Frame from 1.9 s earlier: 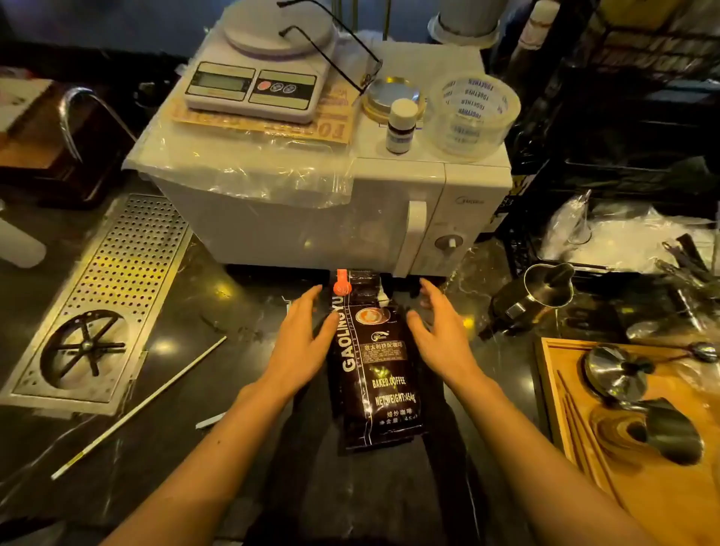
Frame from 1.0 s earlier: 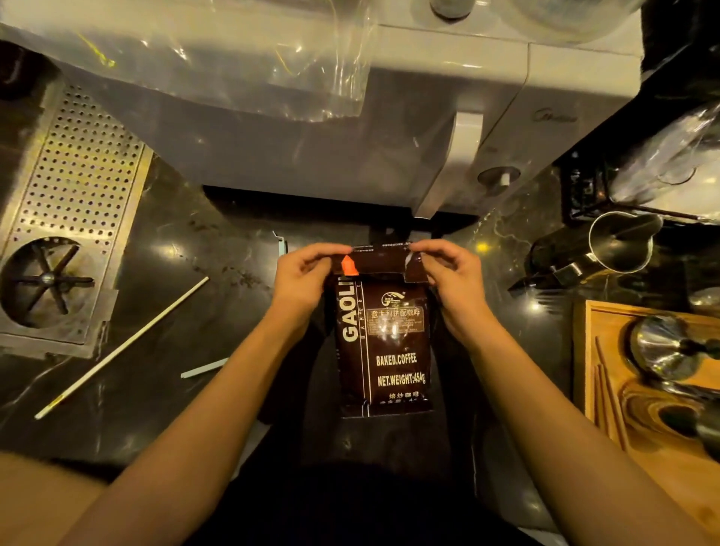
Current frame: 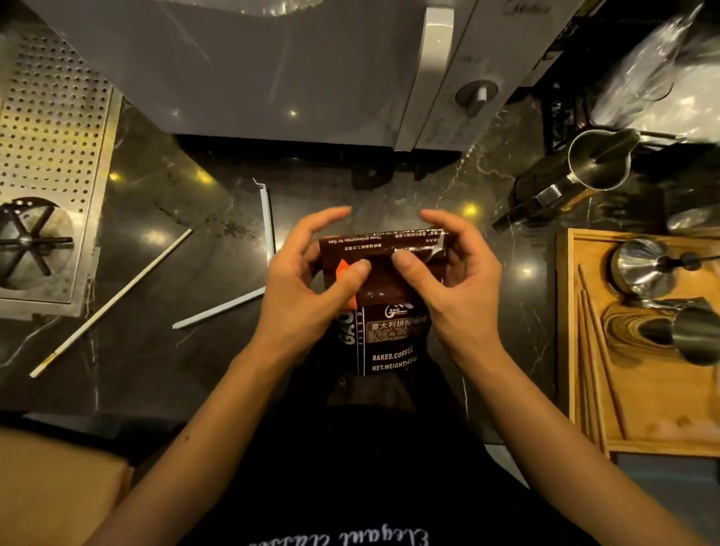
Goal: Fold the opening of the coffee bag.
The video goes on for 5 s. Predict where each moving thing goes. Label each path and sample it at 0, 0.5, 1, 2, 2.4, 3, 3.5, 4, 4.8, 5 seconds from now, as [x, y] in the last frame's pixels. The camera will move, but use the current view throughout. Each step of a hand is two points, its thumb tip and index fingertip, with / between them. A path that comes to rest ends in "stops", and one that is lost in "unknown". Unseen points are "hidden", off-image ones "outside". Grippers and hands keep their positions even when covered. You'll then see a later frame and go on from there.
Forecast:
dark brown coffee bag with orange tag: [382, 302] [387, 308] [387, 309] [343, 340] [342, 356] [340, 366] [338, 376] [340, 384] [344, 369] [341, 370]
left hand: [370, 267]/[354, 218] [385, 257]/[365, 250] [376, 245]/[374, 246] [315, 277]/[320, 273] [316, 298]/[319, 292] [319, 303]/[321, 295] [326, 308]/[325, 289] [329, 292]/[329, 299] [310, 274]/[328, 280] [303, 271]/[328, 283]
right hand: [395, 255]/[416, 224] [397, 247]/[418, 247] [390, 247]/[421, 243] [391, 302]/[399, 289] [383, 305]/[383, 310] [376, 311]/[401, 297] [363, 298]/[366, 296] [356, 286]/[356, 284] [377, 268]/[369, 275] [385, 267]/[369, 279]

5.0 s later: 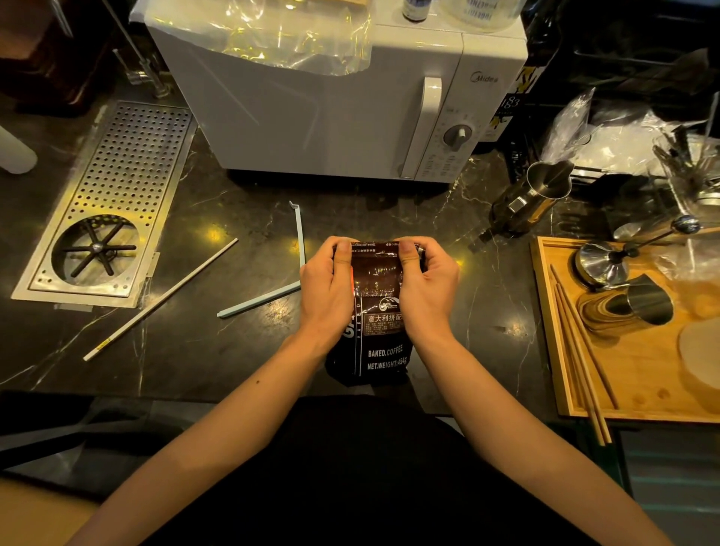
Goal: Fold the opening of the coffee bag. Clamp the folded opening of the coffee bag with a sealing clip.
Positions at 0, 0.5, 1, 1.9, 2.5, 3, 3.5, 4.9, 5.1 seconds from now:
dark brown coffee bag with orange tag: [375, 314] [374, 312] [372, 313] [374, 312] [350, 308] [271, 323] [223, 335] [342, 283] [342, 283]
light blue sealing clip: [297, 284] [297, 284] [297, 284] [297, 284] [297, 284] [297, 284] [284, 264] [349, 248] [344, 248]
left hand: [345, 239]/[363, 249] [357, 250]/[361, 257] [359, 259]/[359, 258] [353, 266]/[357, 266] [320, 285]/[321, 266] [231, 315]/[223, 291] [181, 332]/[168, 309] [321, 244]/[321, 240] [318, 244]/[320, 242]
right hand: [404, 237]/[394, 243] [405, 237]/[396, 242] [396, 255]/[404, 264] [408, 263]/[404, 265] [377, 267]/[375, 258] [319, 268]/[316, 253] [293, 287]/[301, 286] [396, 250]/[393, 233] [392, 247]/[396, 215]

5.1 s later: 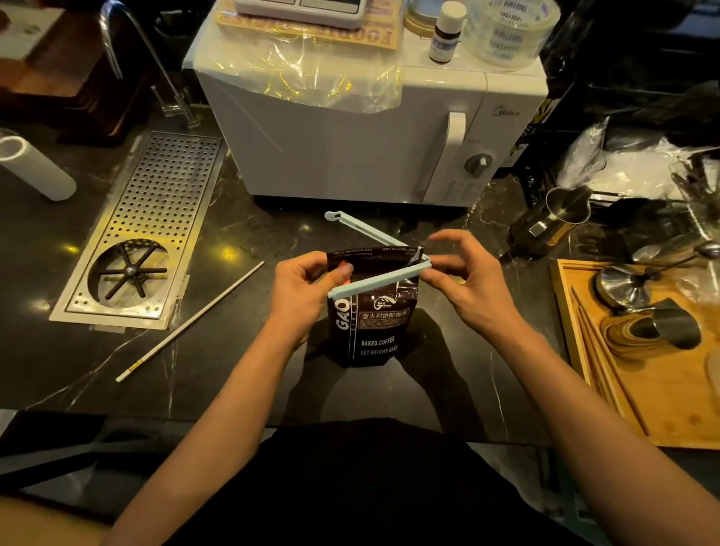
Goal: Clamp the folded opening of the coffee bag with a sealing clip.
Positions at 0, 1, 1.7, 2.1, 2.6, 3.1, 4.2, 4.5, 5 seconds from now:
light blue sealing clip: [385, 277] [364, 273] [360, 268] [361, 266] [360, 266] [349, 268] [349, 268] [358, 267] [359, 267]
left hand: [348, 269]/[351, 268] [347, 269]/[349, 261] [344, 278]/[326, 237] [327, 273]/[325, 254] [333, 272]/[329, 257] [342, 274]/[339, 259] [337, 273]/[337, 259] [338, 277]/[337, 263] [331, 277]/[328, 265]
right hand: [420, 273]/[424, 242] [392, 269]/[392, 258] [392, 266]/[391, 256] [391, 266]/[392, 254] [390, 267]/[392, 257] [368, 265]/[361, 242] [366, 269]/[365, 249] [379, 273]/[387, 253] [397, 269]/[402, 251]

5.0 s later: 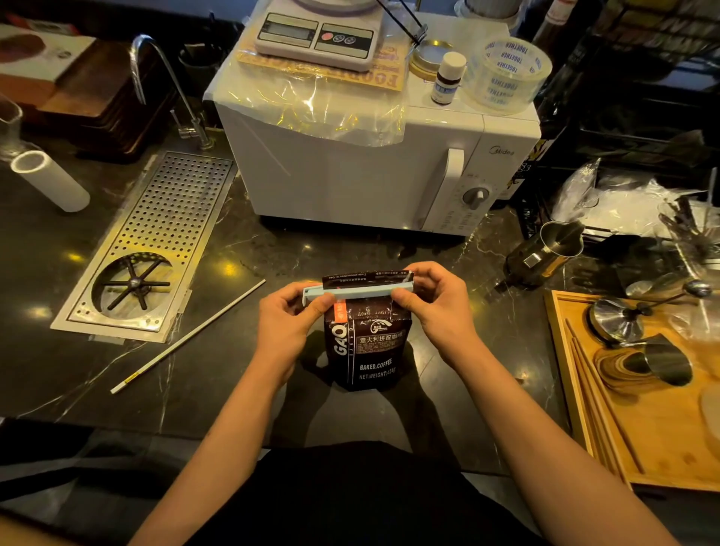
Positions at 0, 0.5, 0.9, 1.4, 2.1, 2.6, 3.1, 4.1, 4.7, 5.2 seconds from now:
dark brown coffee bag with orange tag: [367, 332] [367, 332] [368, 337] [367, 338] [369, 334] [369, 333] [368, 336] [368, 332] [366, 328] [363, 310]
light blue sealing clip: [358, 290] [358, 290] [366, 295] [364, 299] [362, 296] [363, 296] [360, 295] [360, 291] [357, 287] [353, 262]
left hand: [330, 298]/[328, 286] [334, 295]/[329, 269] [359, 282]/[358, 275] [358, 284]/[358, 282] [340, 283]/[342, 277] [332, 283]/[336, 281] [359, 304]/[349, 272] [332, 300]/[330, 277] [344, 323]/[321, 287] [354, 352]/[324, 286]
right hand: [394, 293]/[400, 276] [391, 288]/[392, 273] [378, 277]/[374, 274] [375, 280]/[371, 283] [396, 274]/[389, 273] [404, 276]/[404, 280] [371, 301]/[374, 278] [400, 295]/[406, 276] [398, 308]/[405, 290] [371, 348]/[399, 285]

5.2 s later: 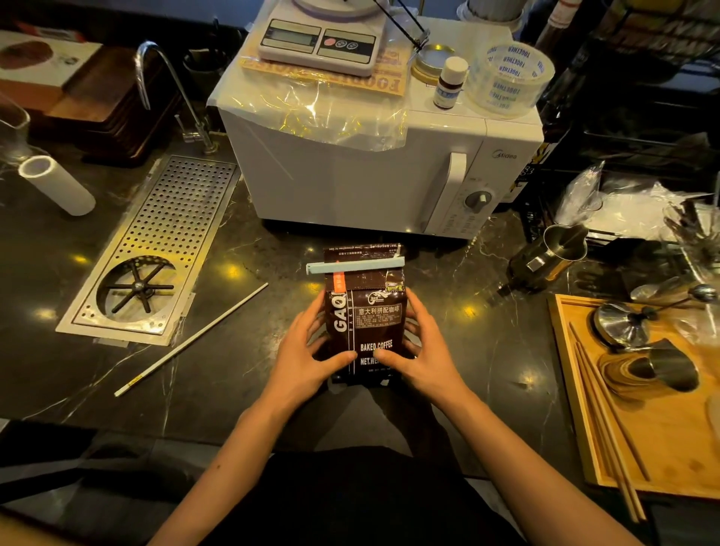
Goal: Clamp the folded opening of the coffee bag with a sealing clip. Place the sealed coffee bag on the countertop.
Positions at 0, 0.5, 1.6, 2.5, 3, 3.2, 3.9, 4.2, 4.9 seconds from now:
dark brown coffee bag with orange tag: [366, 314] [364, 306] [403, 273] outside hidden hidden hidden hidden hidden
light blue sealing clip: [356, 266] [355, 253] [415, 214] outside hidden hidden hidden hidden hidden
left hand: [356, 357]/[326, 290] [355, 344]/[328, 283] [368, 324]/[363, 241] outside unknown
right hand: [373, 352]/[401, 289] [370, 343]/[401, 283] [389, 332]/[464, 281] outside unknown

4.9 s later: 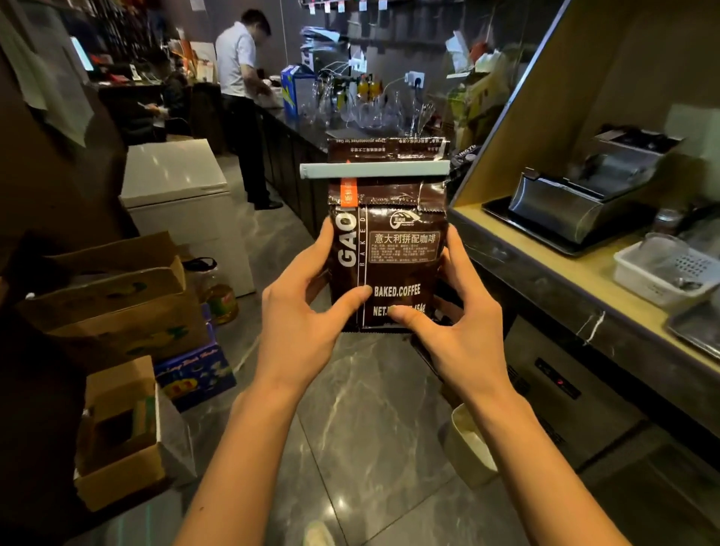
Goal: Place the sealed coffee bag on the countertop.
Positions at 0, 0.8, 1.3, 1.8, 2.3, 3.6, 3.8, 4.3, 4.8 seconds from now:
dark brown coffee bag with orange tag: [387, 236] [393, 148] [425, 127] [404, 123] [415, 147] [442, 165] [442, 166] [430, 163] [425, 164]
light blue sealing clip: [375, 170] [389, 116] [424, 104] [405, 104] [424, 133] [453, 155] [453, 155] [438, 156] [431, 159]
left hand: [367, 287]/[329, 213] [384, 171]/[368, 138] [416, 144]/[402, 119] [394, 134]/[386, 117] [402, 151]/[403, 142] [434, 161]/[437, 164] [433, 158]/[436, 163] [422, 167]/[435, 158] [417, 166]/[429, 157]
right hand: [392, 304]/[445, 223] [395, 182]/[422, 144] [421, 156]/[446, 126] [398, 144]/[421, 121] [402, 157]/[426, 150] [434, 170]/[449, 174] [434, 173]/[450, 176] [422, 171]/[441, 158] [417, 167]/[443, 163]

